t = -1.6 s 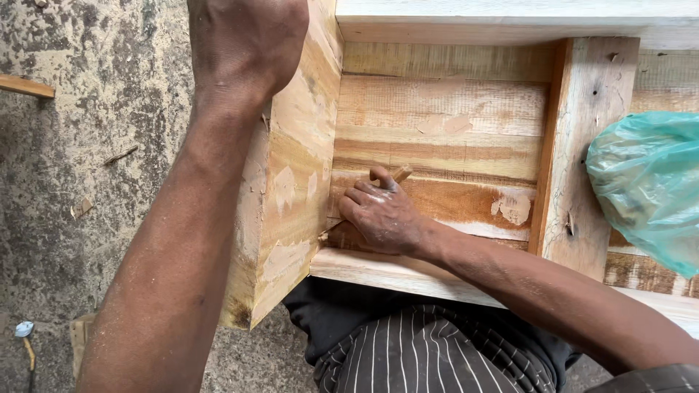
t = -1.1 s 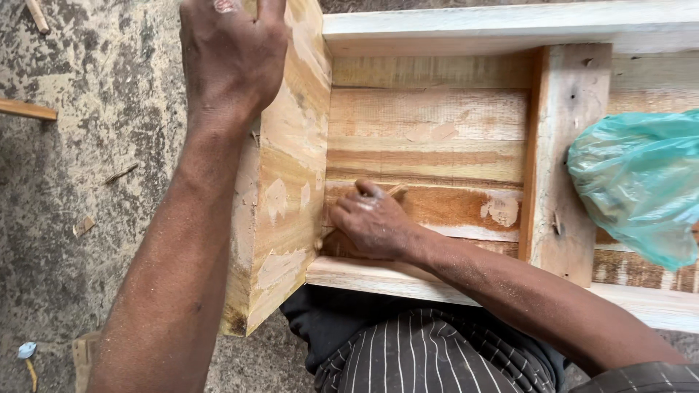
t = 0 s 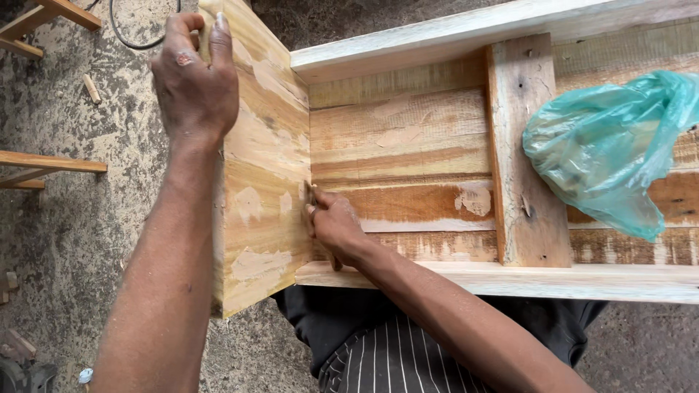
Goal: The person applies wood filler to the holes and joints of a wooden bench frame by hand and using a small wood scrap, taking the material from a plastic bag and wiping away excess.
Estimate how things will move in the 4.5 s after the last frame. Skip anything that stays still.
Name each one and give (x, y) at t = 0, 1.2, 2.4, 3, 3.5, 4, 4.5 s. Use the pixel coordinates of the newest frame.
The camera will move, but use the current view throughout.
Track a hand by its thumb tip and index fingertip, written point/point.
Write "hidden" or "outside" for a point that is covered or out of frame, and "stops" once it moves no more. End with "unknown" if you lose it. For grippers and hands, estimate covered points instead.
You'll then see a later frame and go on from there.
green plastic bag of wood filler: (609, 151) (609, 151) (609, 151) (609, 151) (601, 147) (551, 173) (518, 191)
small wooden-handled putty knife: (321, 227) (290, 266) (299, 244) (495, 260) (605, 330) (655, 262) (621, 192)
left hand: (217, 16)/(209, 28) (219, 26)/(212, 33) (209, 20)/(209, 34) (527, 123)/(494, 69) (581, 179)/(593, 161) (495, 161)/(506, 147) (457, 178)/(466, 175)
right hand: (310, 210)/(304, 191) (281, 283)/(279, 254) (328, 256)/(293, 249) (495, 295)/(485, 252) (593, 332)/(606, 302) (635, 274)/(641, 235) (574, 178)/(584, 194)

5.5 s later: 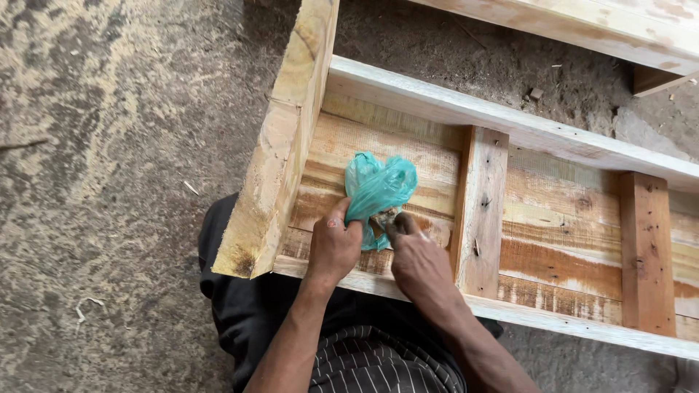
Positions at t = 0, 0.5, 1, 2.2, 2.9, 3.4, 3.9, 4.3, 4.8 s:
green plastic bag of wood filler: (379, 191) (381, 198) (374, 204) (374, 204) (374, 204) (355, 197) stops
small wooden-handled putty knife: (393, 231) (437, 238) (539, 289) (527, 242) (516, 271) (497, 257) (510, 256) (496, 253) (495, 262)
left hand: (364, 217)/(365, 205) (371, 228)/(367, 208) (460, 257)/(472, 239) (474, 214)/(479, 202) (452, 213)/(451, 208) (366, 214)/(361, 207) (366, 215)/(360, 211) (370, 214)/(365, 213) (374, 219)/(367, 216)
right hand: (403, 243)/(383, 229) (435, 249)/(420, 235) (535, 276)/(533, 257) (535, 243)/(527, 234) (520, 266)/(509, 255) (507, 267)/(489, 268) (526, 267)/(494, 263) (494, 258)/(485, 255) (489, 272)/(478, 270)

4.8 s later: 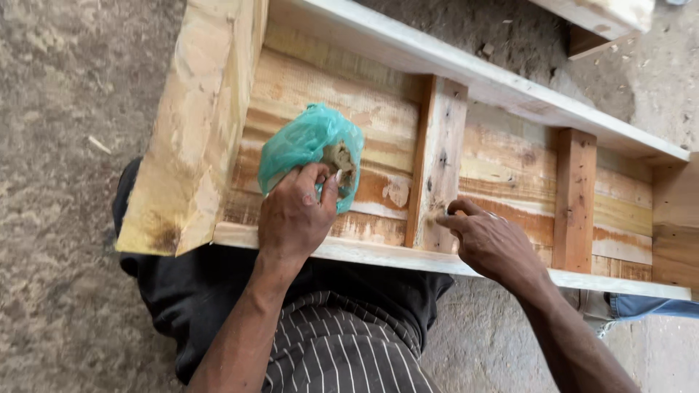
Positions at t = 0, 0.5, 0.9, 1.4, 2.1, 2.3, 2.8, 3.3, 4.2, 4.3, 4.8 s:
green plastic bag of wood filler: (312, 153) (313, 154) (317, 167) stops
small wooden-handled putty knife: (457, 222) (478, 193) (495, 175) (493, 229) (478, 231) (481, 228) (497, 161) (460, 127) (532, 108) (527, 100) (531, 100)
left hand: (335, 180)/(327, 177) (336, 182)/(327, 179) (392, 226)/(385, 217) (387, 229)/(378, 227) (391, 231)/(379, 223) (392, 232)/(379, 222) (392, 227)/(380, 229) (383, 220)/(377, 229) (387, 235)/(379, 227) (382, 235)/(375, 222) (424, 195)/(427, 165)
right hand: (451, 231)/(439, 230) (451, 201)/(453, 198) (458, 186)/(464, 180) (459, 238)/(463, 237) (450, 243)/(455, 243) (449, 238)/(451, 241) (485, 163)/(488, 158) (460, 136)/(445, 129) (522, 105)/(521, 94) (519, 97)/(517, 87) (535, 109)/(519, 102)

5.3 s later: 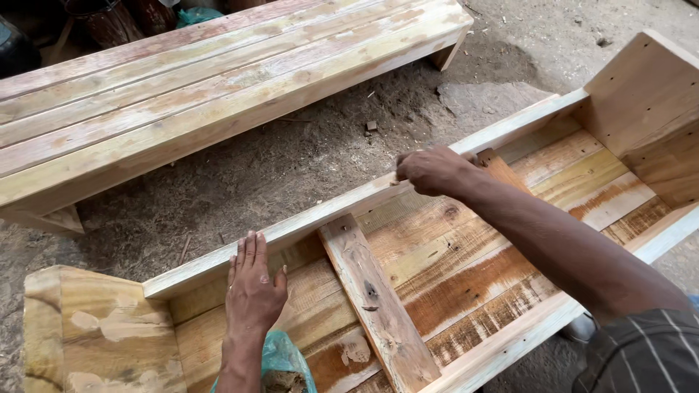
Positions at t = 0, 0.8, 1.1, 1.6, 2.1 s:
small wooden-handled putty knife: (400, 180) (396, 187) (404, 185) (395, 184) (440, 299)
right hand: (411, 180)/(397, 184) (391, 189)/(393, 194) (399, 192)/(394, 186) (401, 189)/(394, 190) (443, 312)/(434, 284)

